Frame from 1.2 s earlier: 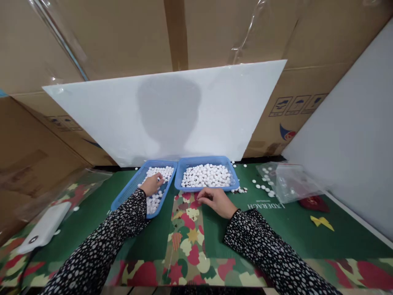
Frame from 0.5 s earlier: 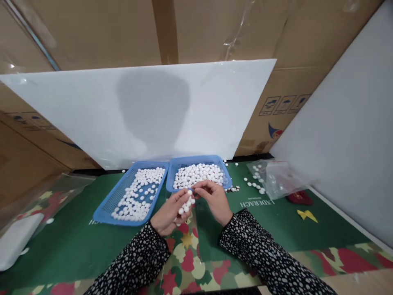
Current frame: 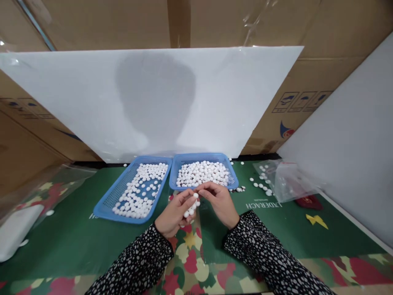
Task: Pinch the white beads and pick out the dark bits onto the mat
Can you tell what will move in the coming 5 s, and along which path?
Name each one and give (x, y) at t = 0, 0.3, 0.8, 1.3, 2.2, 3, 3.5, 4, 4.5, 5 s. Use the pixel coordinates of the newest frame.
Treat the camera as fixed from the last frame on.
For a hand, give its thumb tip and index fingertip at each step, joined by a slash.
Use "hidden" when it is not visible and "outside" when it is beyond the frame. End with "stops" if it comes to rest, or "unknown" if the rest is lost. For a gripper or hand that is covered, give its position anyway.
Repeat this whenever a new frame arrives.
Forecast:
handful of white beads: (192, 207) (191, 208) (190, 208) (180, 201) (169, 198) (183, 202) (181, 203) (181, 199) (174, 203) (179, 202)
left hand: (197, 195)/(195, 201) (196, 195)/(194, 202) (197, 196)/(195, 202) (187, 190)/(186, 193) (178, 187)/(174, 189) (192, 197)/(186, 198) (189, 193)/(183, 197) (187, 191)/(184, 193) (181, 189)/(180, 188) (187, 194)/(184, 194)
right hand: (198, 192)/(197, 191) (195, 197)/(195, 192) (195, 195)/(195, 196) (202, 181)/(199, 176) (178, 213)/(176, 218) (192, 194)/(190, 194) (190, 198)/(185, 197) (188, 195)/(188, 193) (190, 221)/(189, 224) (196, 196)/(194, 199)

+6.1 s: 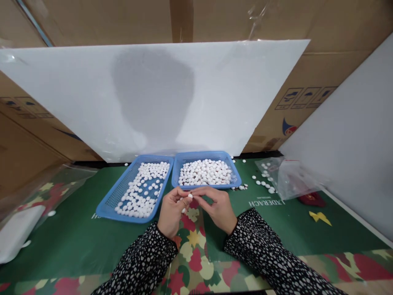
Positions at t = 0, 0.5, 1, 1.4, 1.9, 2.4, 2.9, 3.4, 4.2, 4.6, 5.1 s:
handful of white beads: (187, 202) (186, 203) (185, 203) (184, 200) (158, 199) (172, 201) (180, 203) (181, 204) (181, 202) (179, 203) (177, 201)
left hand: (194, 195)/(186, 199) (193, 194)/(184, 199) (193, 194)/(183, 199) (191, 192)/(184, 196) (157, 176)/(162, 195) (179, 184)/(180, 191) (183, 186)/(183, 196) (185, 189)/(183, 198) (186, 188)/(181, 197) (187, 191)/(182, 199) (181, 185)/(181, 195)
right hand: (196, 196)/(191, 197) (194, 197)/(191, 194) (194, 197)/(190, 194) (192, 198)/(188, 185) (185, 199)/(180, 197) (180, 206)/(178, 211) (188, 199)/(188, 201) (188, 197)/(189, 200) (187, 200)/(182, 194) (187, 200)/(184, 198) (190, 197)/(187, 194)

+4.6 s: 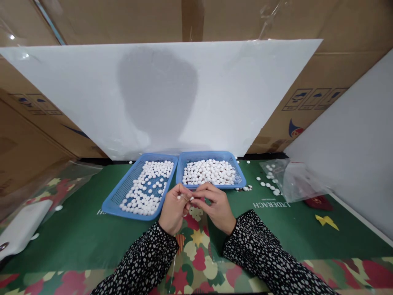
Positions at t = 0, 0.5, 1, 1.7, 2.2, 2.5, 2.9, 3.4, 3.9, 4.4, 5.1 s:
handful of white beads: (184, 201) (182, 199) (170, 195) (171, 198) (168, 197) (178, 207) (184, 202) (187, 201) (187, 199) (185, 200) (143, 191)
left hand: (192, 189)/(187, 197) (186, 183)/(186, 193) (170, 177)/(174, 177) (176, 178)/(176, 190) (178, 181)/(178, 185) (189, 186)/(194, 186) (192, 189)/(193, 194) (193, 188)/(193, 197) (195, 190)/(193, 199) (191, 186)/(193, 194) (147, 178)/(147, 174)
right hand: (193, 199)/(189, 196) (195, 195)/(193, 192) (179, 213)/(173, 204) (190, 195)/(185, 197) (189, 202)/(189, 206) (193, 200)/(189, 204) (197, 203)/(198, 206) (197, 199)/(199, 201) (197, 199)/(198, 202) (197, 193)/(193, 190) (179, 200)/(179, 200)

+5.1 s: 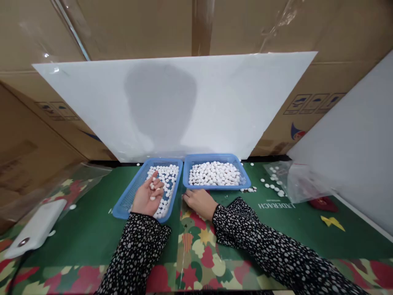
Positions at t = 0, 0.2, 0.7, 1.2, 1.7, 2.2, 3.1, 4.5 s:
handful of white beads: (153, 190) (172, 193) (193, 197) (196, 195) (196, 196) (195, 198) (182, 195) (200, 198)
left hand: (156, 178)/(157, 174) (178, 179)/(176, 178) (202, 191)/(201, 192) (203, 189)/(203, 194) (203, 189)/(203, 197) (204, 193)/(203, 200) (188, 182)/(187, 183) (205, 193)/(203, 197)
right hand: (186, 200)/(186, 201) (193, 202)/(191, 206) (208, 195)/(210, 195) (208, 196)/(208, 197) (206, 196)/(206, 198) (206, 197)/(201, 192) (186, 224)/(186, 223) (206, 198)/(208, 199)

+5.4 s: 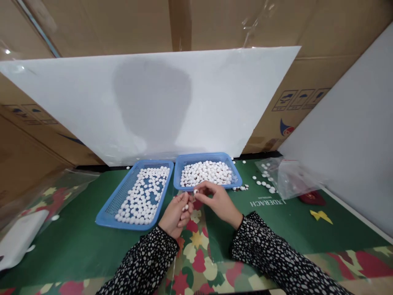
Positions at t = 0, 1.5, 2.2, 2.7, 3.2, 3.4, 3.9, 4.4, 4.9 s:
clear zip bag with red seal: (298, 178) (314, 151) hidden (231, 165) (183, 199) (181, 197) (177, 195) (170, 197) (172, 197)
right hand: (195, 193)/(194, 190) (308, 140)/(306, 141) (342, 65)/(354, 70) (285, 138)/(288, 141) (237, 194)/(236, 191) (223, 198)/(228, 193) (224, 196)/(229, 202) (214, 197)/(219, 199) (216, 193)/(221, 197)

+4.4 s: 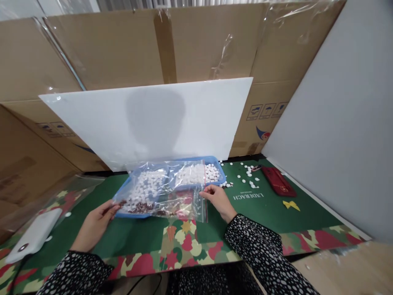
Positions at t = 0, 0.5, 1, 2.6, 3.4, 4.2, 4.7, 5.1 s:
clear zip bag with red seal: (163, 190) (165, 190) (160, 194) (167, 194) (177, 184) (186, 173) (181, 163) (163, 157)
left hand: (122, 206)/(122, 206) (119, 203)/(120, 203) (203, 196)/(195, 199) (134, 194)/(131, 201) (128, 158)/(125, 161) (160, 165)/(164, 162) (160, 155)/(166, 159) (144, 152)/(151, 150)
right hand: (200, 191)/(205, 194) (202, 188)/(207, 193) (199, 201)/(194, 204) (194, 207)/(195, 180) (194, 217)/(186, 214) (193, 217)/(183, 204) (191, 219)/(188, 205) (204, 191)/(199, 185)

